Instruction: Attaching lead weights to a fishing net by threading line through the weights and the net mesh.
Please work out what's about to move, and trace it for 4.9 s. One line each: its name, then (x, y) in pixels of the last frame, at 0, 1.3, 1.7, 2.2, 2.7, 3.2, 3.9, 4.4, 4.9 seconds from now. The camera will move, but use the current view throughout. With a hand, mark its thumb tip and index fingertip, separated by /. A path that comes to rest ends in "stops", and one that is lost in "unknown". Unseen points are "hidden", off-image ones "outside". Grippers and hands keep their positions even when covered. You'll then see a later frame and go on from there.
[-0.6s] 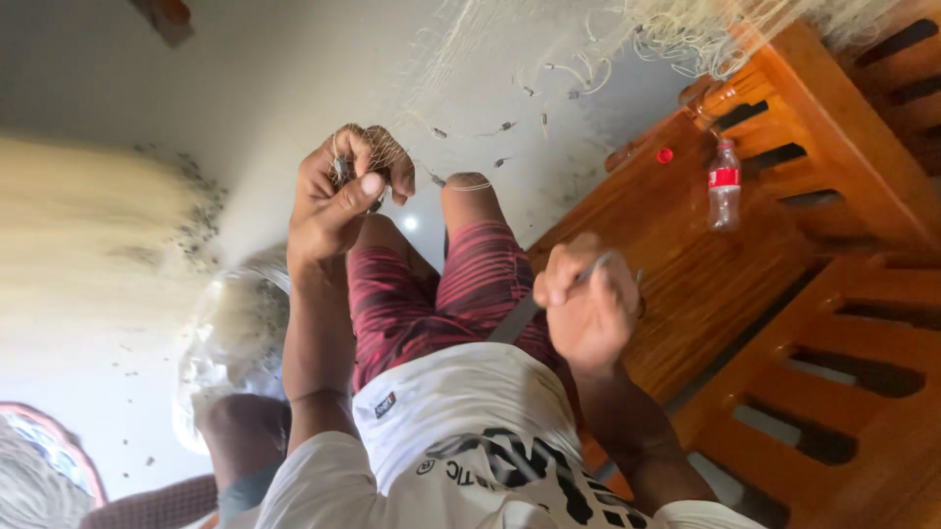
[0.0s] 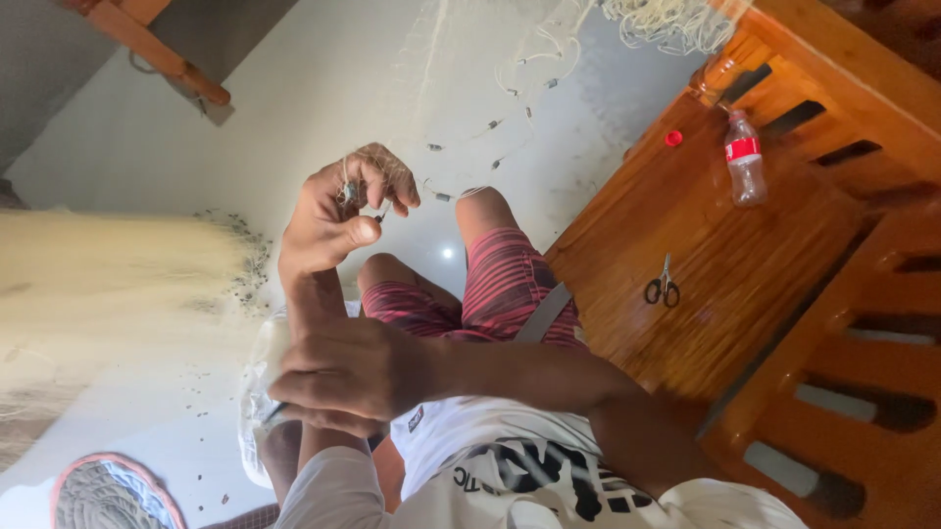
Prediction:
dark netting needle: (276, 410) (438, 179) (400, 208) (403, 283) (453, 237) (514, 179) (474, 202) (485, 224) (470, 204)
fishing net with lead-weighted line: (365, 188) (348, 186) (361, 188) (361, 191) (360, 187) (348, 194) (351, 202) (345, 198) (339, 199)
left hand: (386, 231)/(382, 210) (388, 197)/(366, 204) (407, 206)/(383, 205) (389, 203)/(372, 207) (401, 213)/(362, 206) (387, 210)/(346, 209) (400, 227)/(353, 220) (396, 221)/(348, 216) (388, 219)/(340, 216)
right hand: (294, 408)/(277, 392) (434, 176)/(415, 182) (416, 214)/(398, 204) (385, 328)/(378, 336) (393, 337)/(371, 337) (516, 180)/(502, 171) (445, 191)/(443, 211) (497, 221)/(492, 213) (446, 184)/(444, 200)

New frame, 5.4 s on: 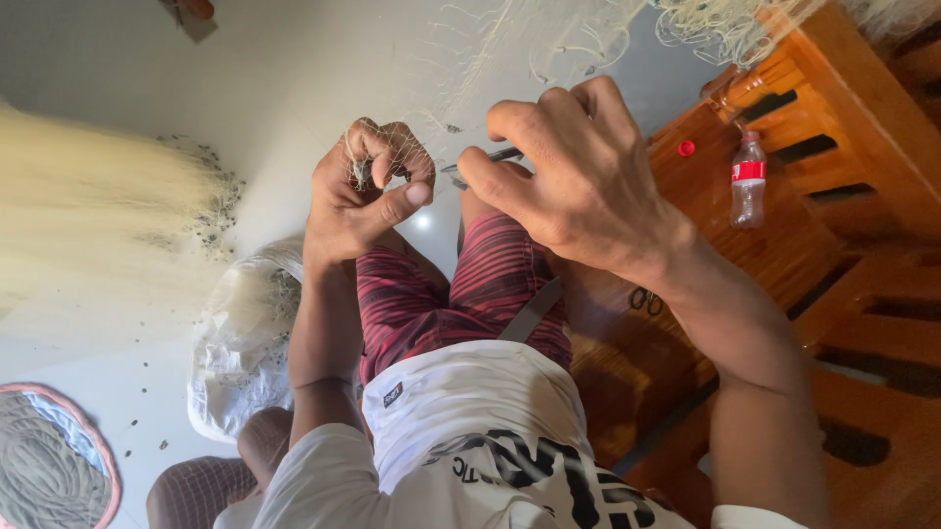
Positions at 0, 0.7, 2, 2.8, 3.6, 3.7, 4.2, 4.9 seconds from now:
dark netting needle: (496, 156) (493, 157) (571, 271) (542, 320) (605, 259) (589, 246) (530, 199) hidden
fishing net with lead-weighted line: (376, 163) (379, 167) (384, 165) (383, 166) (385, 181) (384, 180) (488, 189) (746, 183)
left hand: (426, 197)/(377, 182) (429, 199)/(382, 185) (430, 194)/(397, 194) (454, 200)/(389, 188) (449, 208)/(418, 202) (442, 209)/(427, 199) (378, 198)/(383, 181) (382, 215)/(381, 215)
right hand: (487, 128)/(476, 150) (473, 161)/(469, 176) (553, 273)/(565, 251) (512, 317)/(491, 319) (575, 271)/(573, 277) (513, 249)/(498, 244) (517, 185)/(517, 190) (758, 226)/(753, 217)

